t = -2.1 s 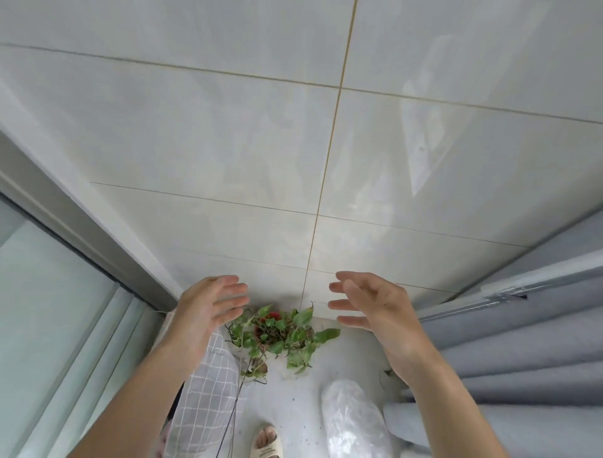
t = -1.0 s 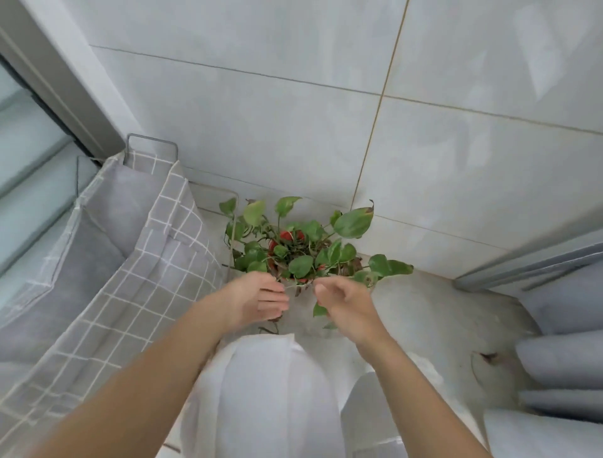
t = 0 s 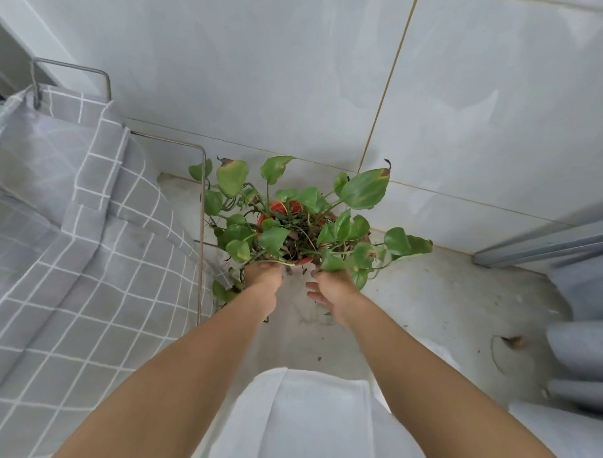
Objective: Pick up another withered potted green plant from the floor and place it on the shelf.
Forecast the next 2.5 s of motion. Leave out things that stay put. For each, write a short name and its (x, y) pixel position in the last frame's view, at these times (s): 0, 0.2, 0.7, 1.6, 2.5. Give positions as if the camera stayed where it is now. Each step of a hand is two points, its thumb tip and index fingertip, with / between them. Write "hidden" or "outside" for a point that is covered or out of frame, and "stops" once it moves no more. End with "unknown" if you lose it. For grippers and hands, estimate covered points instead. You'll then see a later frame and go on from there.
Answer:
withered green plant in pink pot: (294, 233) (294, 233) (295, 232) (358, 224) (439, 80)
left hand: (280, 270)/(280, 270) (280, 265)/(281, 262) (279, 264)/(284, 254) (320, 247)/(331, 241) outside/(437, 10)
right hand: (318, 276)/(311, 274) (311, 272)/(304, 269) (315, 262)/(316, 258) (412, 269)/(411, 259) (592, 53)/(488, 110)

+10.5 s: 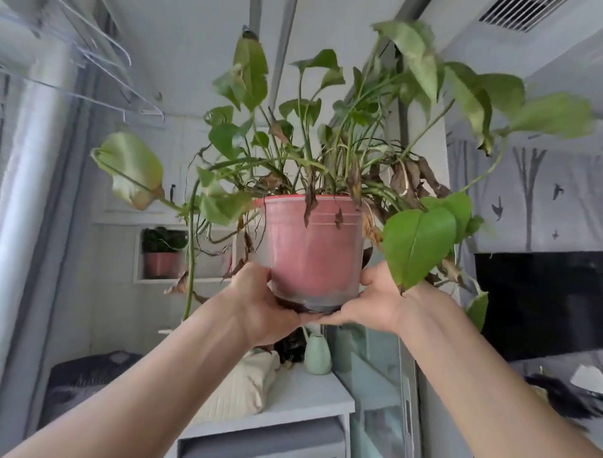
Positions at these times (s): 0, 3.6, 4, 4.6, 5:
withered green plant in pink pot: (314, 229) (278, 252) (269, 256) (265, 252) (263, 249)
right hand: (350, 271)/(318, 277) (276, 270)/(276, 264) (274, 264)/(270, 266) (274, 262)/(268, 262) (262, 257)/(264, 256)

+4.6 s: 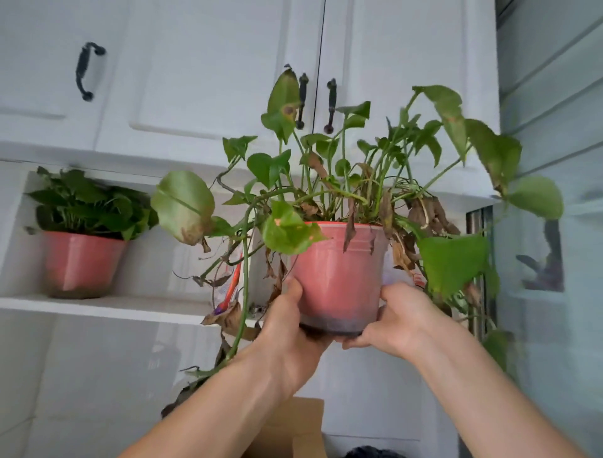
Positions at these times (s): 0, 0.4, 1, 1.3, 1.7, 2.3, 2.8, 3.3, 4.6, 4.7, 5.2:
withered green plant in pink pot: (339, 255) (332, 241) (339, 235) (328, 256) (324, 277) (320, 280) (317, 279) (308, 277) stops
left hand: (298, 275)/(323, 285) (298, 262)/(320, 269) (334, 231)/(314, 258) (318, 253)/(303, 272) (308, 278)/(302, 287) (308, 279)/(294, 266) (325, 286)/(293, 255) (311, 284)/(284, 258) (310, 299)/(281, 267) (311, 299)/(282, 267) (308, 314)/(298, 292)
right hand: (364, 293)/(347, 293) (334, 271)/(331, 269) (337, 260)/(336, 260) (323, 280)/(334, 280) (317, 300)/(332, 293) (314, 302)/(327, 276) (316, 308)/(338, 282) (308, 312)/(327, 290) (307, 314)/(318, 288) (308, 313)/(319, 287) (309, 319)/(318, 288)

